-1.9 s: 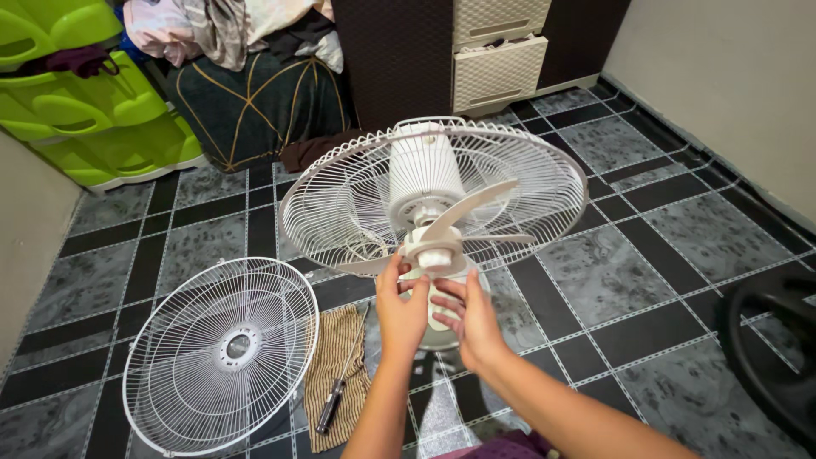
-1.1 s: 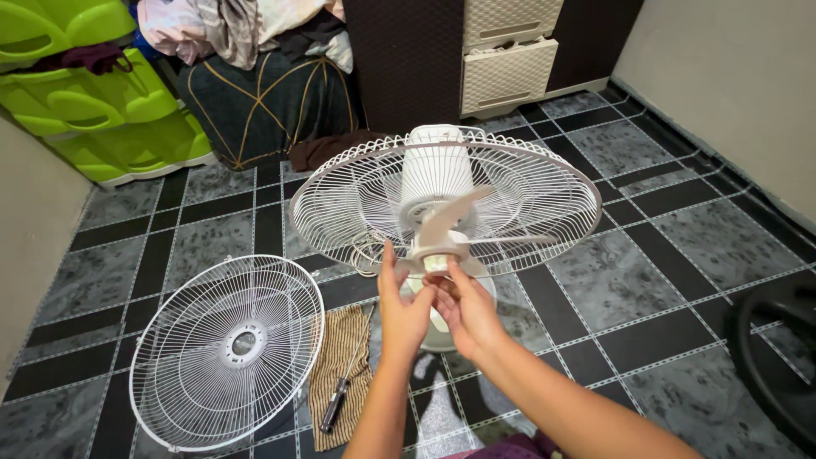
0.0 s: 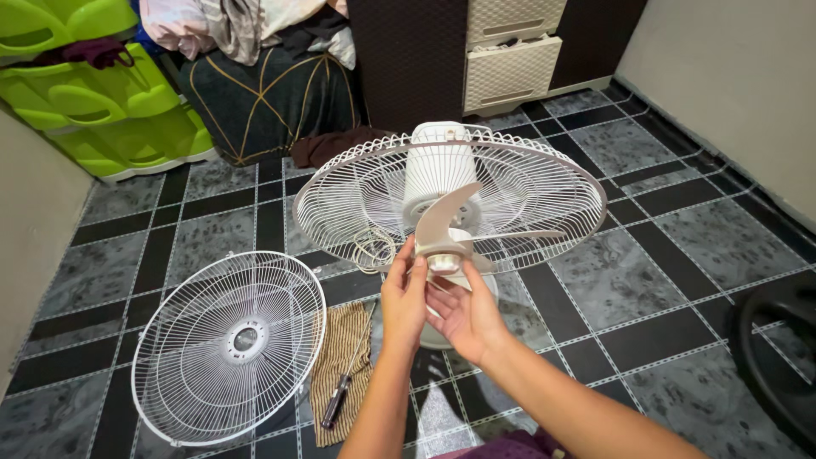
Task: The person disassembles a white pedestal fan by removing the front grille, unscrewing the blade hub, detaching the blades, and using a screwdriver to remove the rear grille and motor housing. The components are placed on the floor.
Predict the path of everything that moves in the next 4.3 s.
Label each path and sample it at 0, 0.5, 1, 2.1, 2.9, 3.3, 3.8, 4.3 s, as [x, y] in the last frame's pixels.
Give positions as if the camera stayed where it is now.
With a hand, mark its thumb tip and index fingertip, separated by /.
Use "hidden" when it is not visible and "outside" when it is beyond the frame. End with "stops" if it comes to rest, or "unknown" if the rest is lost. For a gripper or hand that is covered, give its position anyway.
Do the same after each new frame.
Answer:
left hand: [420, 260]/[412, 238] [425, 264]/[413, 245] [424, 264]/[413, 247] [435, 263]/[420, 251] [438, 284]/[414, 275] [437, 273]/[416, 267] [434, 273]/[406, 266] [439, 267]/[413, 263]
right hand: [465, 266]/[433, 278] [458, 260]/[442, 263] [471, 270]/[450, 273] [478, 264]/[475, 250] [469, 259]/[467, 238] stops

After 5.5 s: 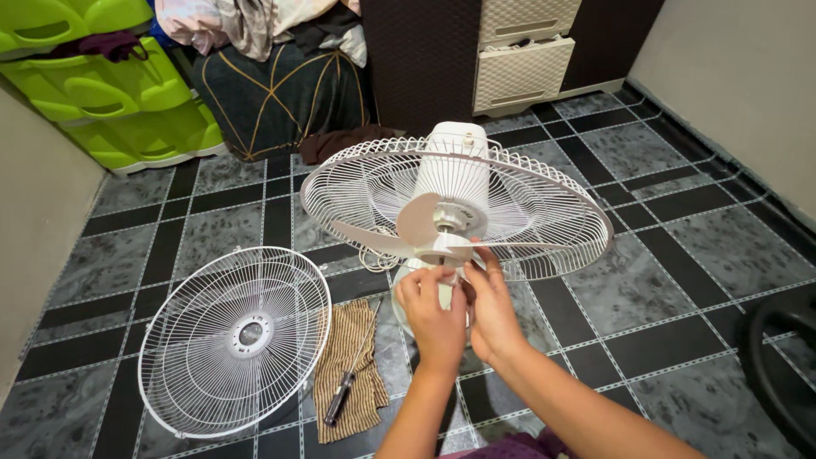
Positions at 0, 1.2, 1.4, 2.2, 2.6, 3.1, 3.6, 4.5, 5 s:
white round blade cap: [446, 275] [307, 326] [294, 334] [274, 349] [281, 352] stops
white fan blade propeller: [446, 249] [433, 244] [433, 244] [433, 244] [433, 244] [433, 244] [433, 244] [437, 262] [435, 265]
left hand: [457, 285]/[444, 271] [320, 332]/[294, 312] [305, 344]/[285, 324] [282, 357]/[266, 344] [283, 362]/[273, 346] [322, 322]/[318, 302] [406, 283]/[384, 253] [424, 266]/[411, 254] [419, 275]/[411, 260]
right hand: [468, 269]/[472, 243] [390, 342]/[381, 332] [335, 337]/[326, 320] [301, 368]/[293, 337] [303, 365]/[298, 334] [350, 358]/[333, 318] [416, 318]/[420, 285] [453, 280]/[461, 258] [453, 284]/[463, 261]

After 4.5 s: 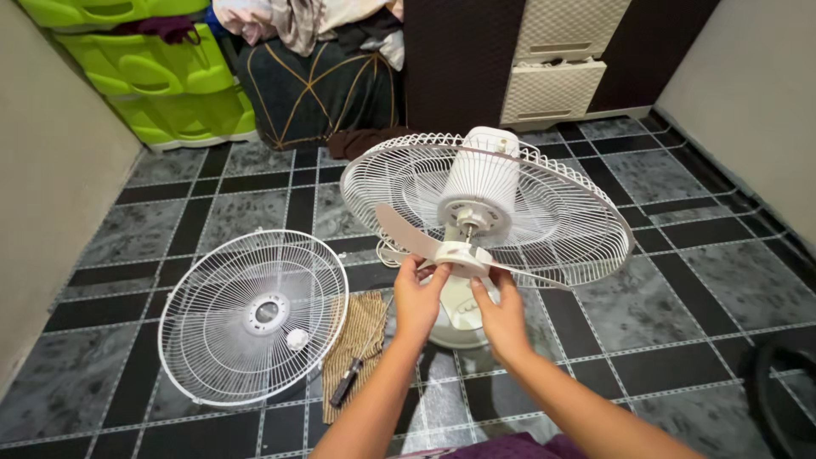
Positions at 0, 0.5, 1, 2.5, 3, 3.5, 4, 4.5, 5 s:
white fan blade propeller: [463, 260] [461, 263] [458, 264] [408, 286] [352, 273] [308, 281] [301, 290] [299, 299] [296, 299]
left hand: [448, 264]/[436, 252] [442, 273]/[435, 258] [441, 273]/[434, 261] [368, 326]/[354, 309] [308, 342]/[308, 334] [285, 350]/[283, 345] [286, 353]/[286, 348] [304, 359]/[276, 357] [318, 340]/[302, 334]
right hand: [474, 281]/[483, 262] [474, 285]/[484, 264] [477, 286]/[484, 270] [435, 305]/[436, 288] [406, 309]/[405, 283] [378, 319]/[375, 287] [357, 341]/[367, 311] [372, 349]/[373, 313] [462, 376]/[451, 330]

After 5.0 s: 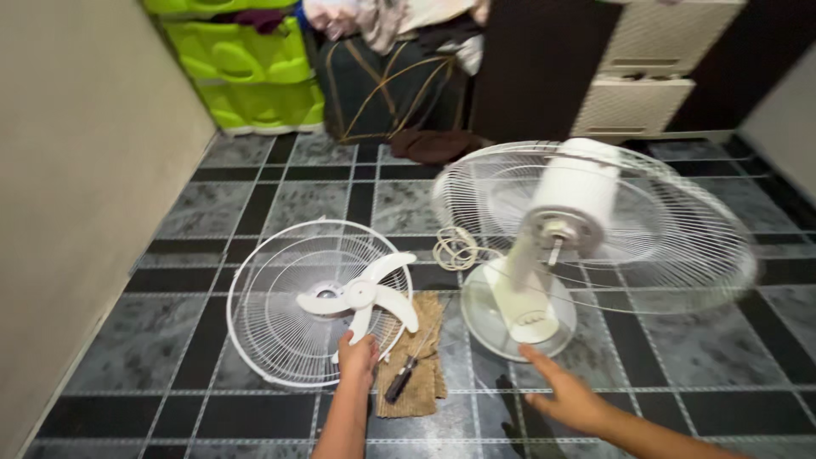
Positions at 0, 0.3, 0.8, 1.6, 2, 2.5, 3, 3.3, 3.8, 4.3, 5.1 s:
white pedestal fan with rear grille: [570, 212] [570, 212] [570, 212] [570, 212] [573, 202] [568, 190] [565, 196] stops
white grille lock nut: [560, 231] [560, 231] [566, 229] [578, 223] [571, 215] [574, 210] [570, 217] [573, 216] [572, 214] [570, 220] [568, 219]
left hand: [373, 336]/[356, 329] [448, 323]/[438, 307] [547, 247]/[522, 236] [578, 229]/[542, 225] [565, 216]/[531, 224] [550, 204]/[555, 244] [537, 226]/[569, 233] [545, 212]/[546, 242] [553, 214]/[552, 239] [535, 227]/[569, 235] [538, 220]/[545, 222]
right hand: [525, 396]/[518, 347] [561, 391]/[558, 336] [640, 394]/[656, 348] [645, 319]/[660, 281] [694, 172]/[707, 151] [690, 128]/[697, 126] [701, 141]/[708, 139] [697, 144]/[701, 143] [699, 147]/[706, 145] [691, 148]/[697, 145] [688, 152]/[694, 148]

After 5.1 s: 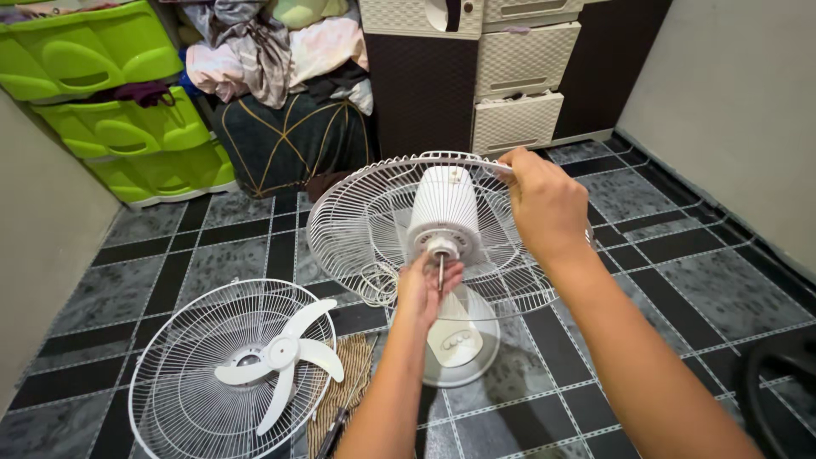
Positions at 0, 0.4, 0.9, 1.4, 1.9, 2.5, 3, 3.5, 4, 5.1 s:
left hand: [425, 250]/[435, 249] [459, 259]/[417, 240] [433, 240]/[444, 261] [430, 253]/[447, 261] [453, 246]/[423, 240] [432, 245]/[439, 266] [436, 248]/[424, 258] [434, 243]/[454, 268] [450, 252]/[419, 255] [445, 263]/[410, 247]

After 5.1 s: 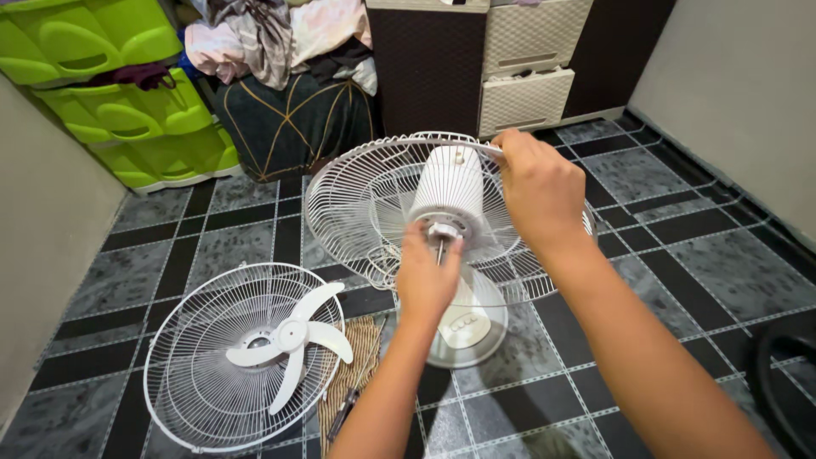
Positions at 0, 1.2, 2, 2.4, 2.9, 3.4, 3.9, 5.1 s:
left hand: [450, 245]/[415, 229] [444, 233]/[453, 262] [452, 238]/[439, 252] [432, 242]/[433, 250] [436, 241]/[443, 260] [438, 241]/[428, 244] [424, 244]/[433, 250] [428, 251]/[436, 252]
right hand: [499, 152]/[501, 151] [471, 249]/[465, 251] [475, 250]/[468, 254] [474, 251]/[465, 248] [472, 250]/[463, 251] [481, 252]/[474, 250] [492, 249]/[482, 254] [494, 255]/[487, 258]

